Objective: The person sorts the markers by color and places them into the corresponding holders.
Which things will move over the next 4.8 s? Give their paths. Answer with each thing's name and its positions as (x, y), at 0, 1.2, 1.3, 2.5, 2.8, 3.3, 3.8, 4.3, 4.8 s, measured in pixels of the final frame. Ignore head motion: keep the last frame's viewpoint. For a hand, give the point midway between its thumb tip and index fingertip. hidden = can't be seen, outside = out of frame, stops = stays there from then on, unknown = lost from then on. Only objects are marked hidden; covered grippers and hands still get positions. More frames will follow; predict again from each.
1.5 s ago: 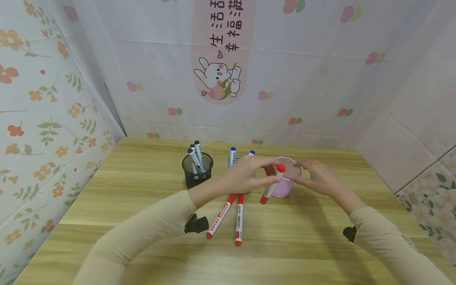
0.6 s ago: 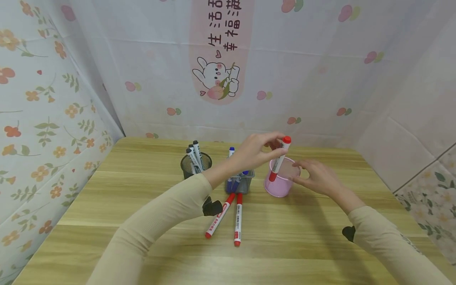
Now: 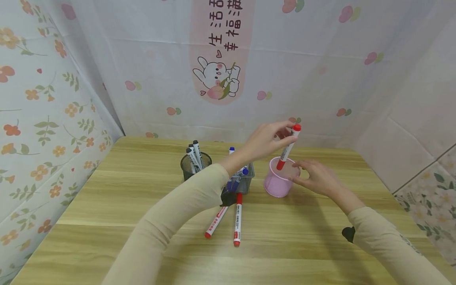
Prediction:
white marker with red cap: (289, 147) (293, 151) (292, 154) (278, 176) stops
left hand: (301, 134) (306, 140) (305, 143) (289, 167) (288, 163) (289, 152) (268, 195) (234, 216) (216, 229)

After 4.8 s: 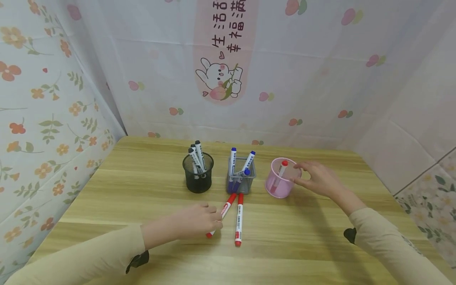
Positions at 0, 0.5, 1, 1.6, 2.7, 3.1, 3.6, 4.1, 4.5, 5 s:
white marker with red cap: (222, 214) (222, 214) (220, 218) (228, 225) (249, 234) (260, 224) (269, 209) (282, 191) (289, 176) (295, 159)
left hand: (217, 229) (216, 234) (219, 244) (235, 240) (258, 230) (270, 219) (280, 203) (294, 184) (301, 166) (307, 148)

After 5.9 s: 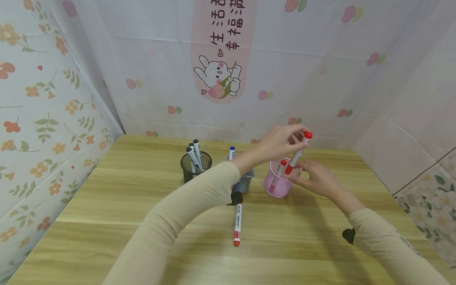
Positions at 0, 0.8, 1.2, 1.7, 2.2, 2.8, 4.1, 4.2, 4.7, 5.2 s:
white marker with red cap: (298, 154) (298, 157) (295, 160) (290, 169) (284, 175) stops
left hand: (314, 141) (313, 145) (309, 151) (302, 160) (295, 167) (296, 164) (288, 208) (280, 217) (248, 241) (242, 241)

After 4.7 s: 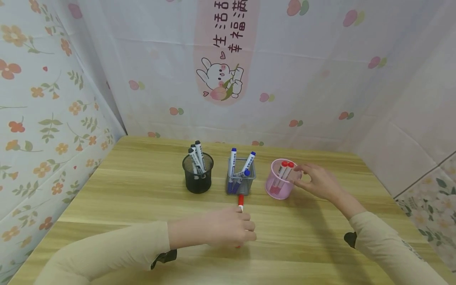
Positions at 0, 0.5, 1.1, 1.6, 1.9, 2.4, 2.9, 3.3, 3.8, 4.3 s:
white marker with red cap: (240, 211) (240, 211) (241, 218) (241, 221) (243, 226) (264, 243) (273, 226) (278, 210) (286, 191) (287, 165)
left hand: (249, 242) (243, 242) (242, 240) (247, 244) (252, 247) (271, 248) (280, 229) (289, 208) (298, 182) (300, 153)

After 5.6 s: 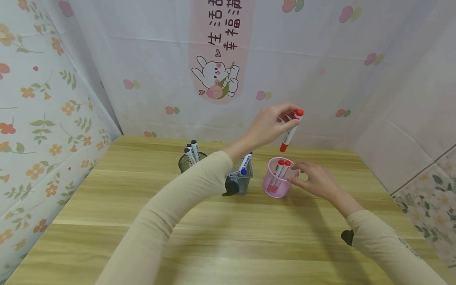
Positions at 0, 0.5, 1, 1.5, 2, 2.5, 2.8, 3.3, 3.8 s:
white marker with red cap: (291, 131) (289, 139) (284, 153) (281, 161) (282, 162) (285, 167) (289, 177) stops
left hand: (304, 118) (302, 127) (296, 142) (290, 156) (289, 158) (287, 160) (287, 160) (285, 152) (272, 149)

